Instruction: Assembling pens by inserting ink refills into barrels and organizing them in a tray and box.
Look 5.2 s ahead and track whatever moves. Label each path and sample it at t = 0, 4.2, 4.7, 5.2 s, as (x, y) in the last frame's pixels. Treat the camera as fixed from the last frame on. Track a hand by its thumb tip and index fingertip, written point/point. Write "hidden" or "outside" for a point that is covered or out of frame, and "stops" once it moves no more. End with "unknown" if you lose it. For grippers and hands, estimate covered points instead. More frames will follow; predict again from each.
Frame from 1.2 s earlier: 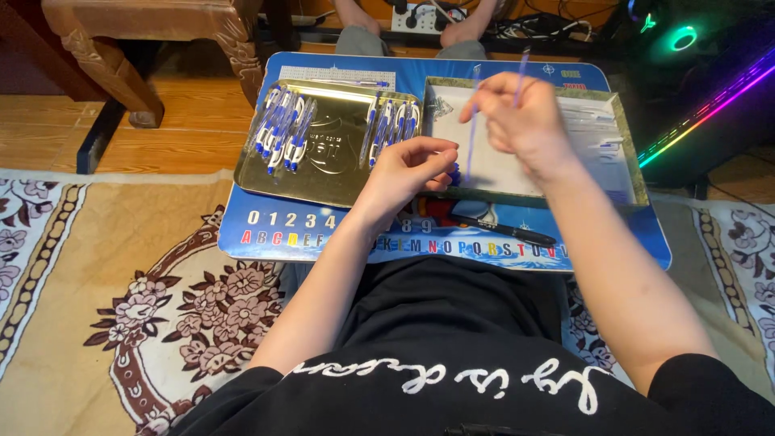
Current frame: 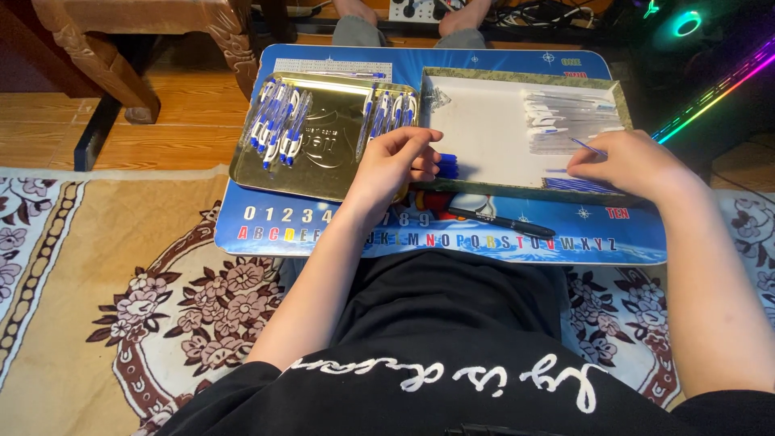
clear pen barrel with white clip: (379, 121) (379, 121) (379, 121) (345, 106)
left hand: (427, 133)/(440, 138) (366, 161)/(351, 159) (361, 159)/(346, 160) (324, 73)/(325, 75)

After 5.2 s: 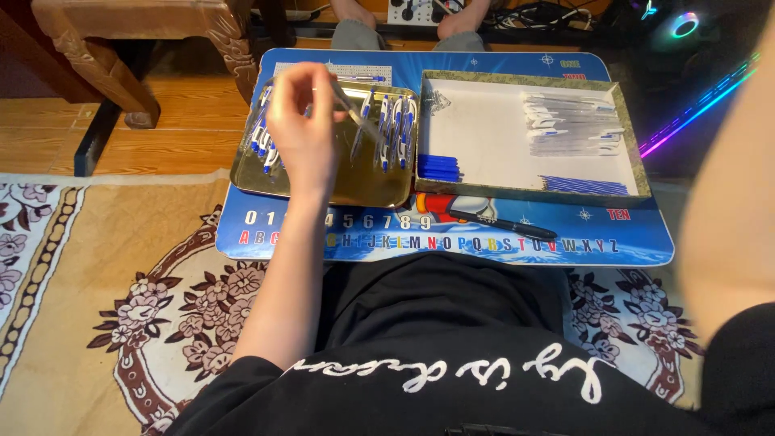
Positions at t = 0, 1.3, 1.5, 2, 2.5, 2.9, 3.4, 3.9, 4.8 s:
thin blue ink refill: hidden (496, 109) (488, 114) (486, 114) (504, 101) (513, 110) (562, 98) (479, 135) (470, 151)
clear pen barrel with white clip: (349, 107) (430, 120) (444, 119) (440, 122) (450, 133) (443, 132) (446, 167) (422, 143) (412, 134)
blue pen plunger: hidden hidden hidden (417, 71) (445, 77) (475, 98) (493, 113) (451, 136) (440, 161)
left hand: (328, 74)/(328, 75) (425, 100)/(436, 97) (436, 100)/(442, 94) (435, 104)/(434, 90) (455, 118)/(448, 100) (464, 134)/(455, 116) (462, 154)/(467, 144) (429, 120)/(435, 117) (415, 111)/(428, 110)

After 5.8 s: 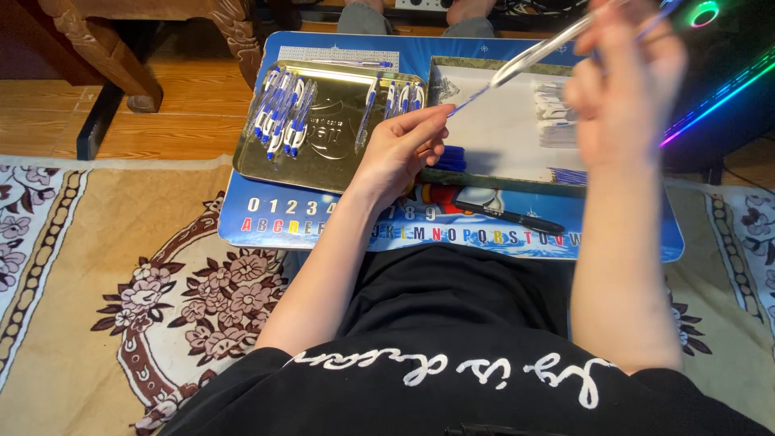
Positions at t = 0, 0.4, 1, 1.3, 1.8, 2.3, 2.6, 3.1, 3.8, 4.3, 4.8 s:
thin blue ink refill: (651, 23) (653, 45) (600, 132) (611, 134) (620, 129) (524, 77) (501, 54) (458, 64) (456, 40) (573, 72) (605, 149)
clear pen barrel with white clip: (551, 45) (595, 40) (568, 148) (583, 148) (586, 149) hidden hidden hidden hidden hidden hidden
thin blue ink refill: (466, 103) (445, 96) (444, 97) (445, 97) (446, 99) (463, 107) (453, 99) (452, 100) (417, 87) (565, 87) (594, 172)
left hand: (444, 122)/(454, 111) (431, 113)/(441, 105) (430, 113)/(441, 106) (431, 113)/(441, 107) (433, 115)/(441, 105) (450, 120)/(458, 122) (442, 114)/(453, 120) (440, 117)/(449, 122) (417, 107)/(420, 113) (378, 109)/(376, 95) (372, 134)/(364, 117)
right hand: (598, 23)/(599, 24) (630, 44)/(614, 46) (578, 147)/(579, 143) (592, 148)/(593, 143) (607, 149)/(607, 139) (492, 88)/(476, 75) (480, 50)/(470, 48) (433, 79)/(435, 79) (429, 54)/(415, 54) (536, 84)/(529, 75) (583, 164)/(576, 158)

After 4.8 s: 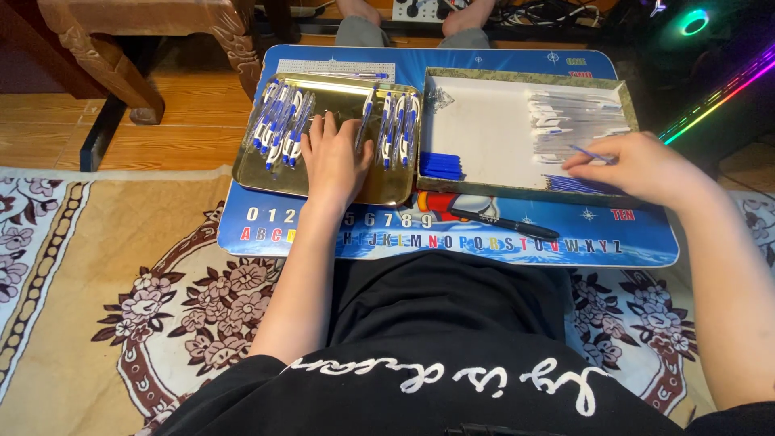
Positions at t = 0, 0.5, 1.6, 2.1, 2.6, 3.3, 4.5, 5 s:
thin blue ink refill: (593, 155) (584, 168) (596, 140) (508, 99) (467, 57) (444, 61) (502, 106) (478, 124)
clear pen barrel with white clip: (364, 120) (364, 120) (356, 119) (418, 64) (401, 52) (376, 58) (412, 133) (425, 126)
blue pen plunger: hidden hidden hidden hidden hidden hidden (415, 75) (392, 74)
left hand: (367, 142)/(359, 126) (367, 149)/(353, 134) (357, 151)/(332, 147) (411, 121)/(408, 129) (418, 107)/(423, 117) (398, 103)/(406, 106) (409, 98)/(435, 108) (401, 93)/(415, 90)
right hand: (572, 170)/(566, 164) (570, 186)/(566, 190) (569, 153)/(572, 162) (477, 114)/(468, 115) (433, 71)/(432, 75) (432, 82)/(433, 84) (497, 89)/(464, 106) (456, 107)/(437, 112)

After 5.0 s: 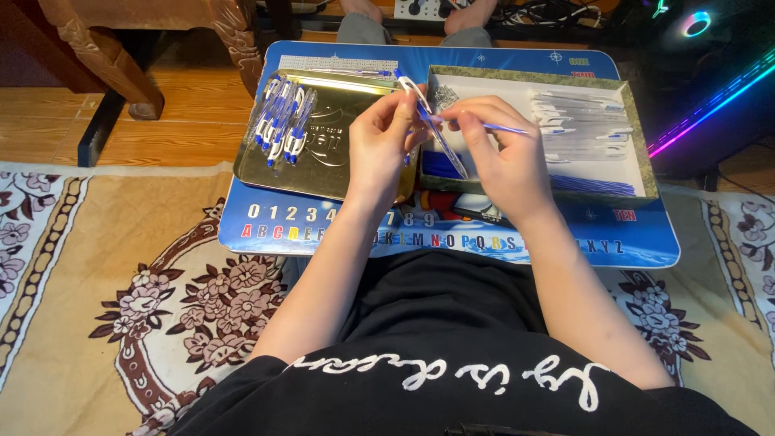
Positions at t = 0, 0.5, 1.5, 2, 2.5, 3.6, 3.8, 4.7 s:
thin blue ink refill: (487, 125) (483, 126) (510, 97) (581, 70) (480, 147) (495, 117) (537, 75) hidden
clear pen barrel with white clip: (432, 126) (428, 122) (442, 129) (436, 133) (414, 118) (434, 117) (489, 79) (609, 38)
blue pen plunger: (398, 73) (392, 70) (473, 100) (513, 89) (447, 158) hidden hidden hidden
left hand: (407, 93)/(420, 89) (406, 88)/(417, 83) (460, 130)/(452, 118) (451, 126)/(462, 132) (419, 102)/(429, 107) (405, 105)/(399, 104) (428, 117)/(434, 115) (433, 119)/(443, 128)
right hand: (465, 107)/(445, 112) (462, 109)/(442, 111) (483, 103)/(472, 111) (547, 76)/(541, 75) (467, 166)/(464, 163) (466, 139)/(446, 102) (487, 99)/(482, 64) outside/(665, 2)

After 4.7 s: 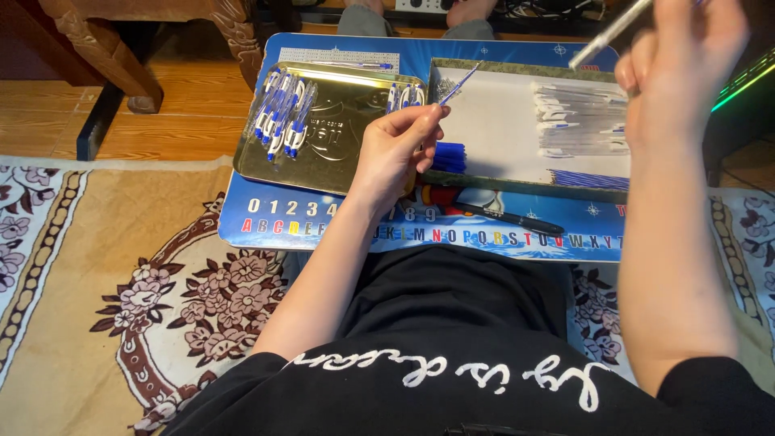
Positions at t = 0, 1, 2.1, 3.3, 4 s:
thin blue ink refill: hidden (604, 109) (470, 56) (453, 37) (616, 49)
clear pen barrel with white clip: (618, 27) (582, 109) hidden hidden hidden
thin blue ink refill: (451, 93) (446, 91) (446, 103) (421, 96) (592, 67)
left hand: (436, 111)/(447, 119) (433, 110)/(440, 116) (439, 120)/(442, 120) (417, 112)/(427, 112) (350, 106)/(358, 98)
right hand: outside (591, 115)/(590, 97) (451, 71)/(452, 80) (435, 60)/(425, 67) (577, 53)/(567, 47)

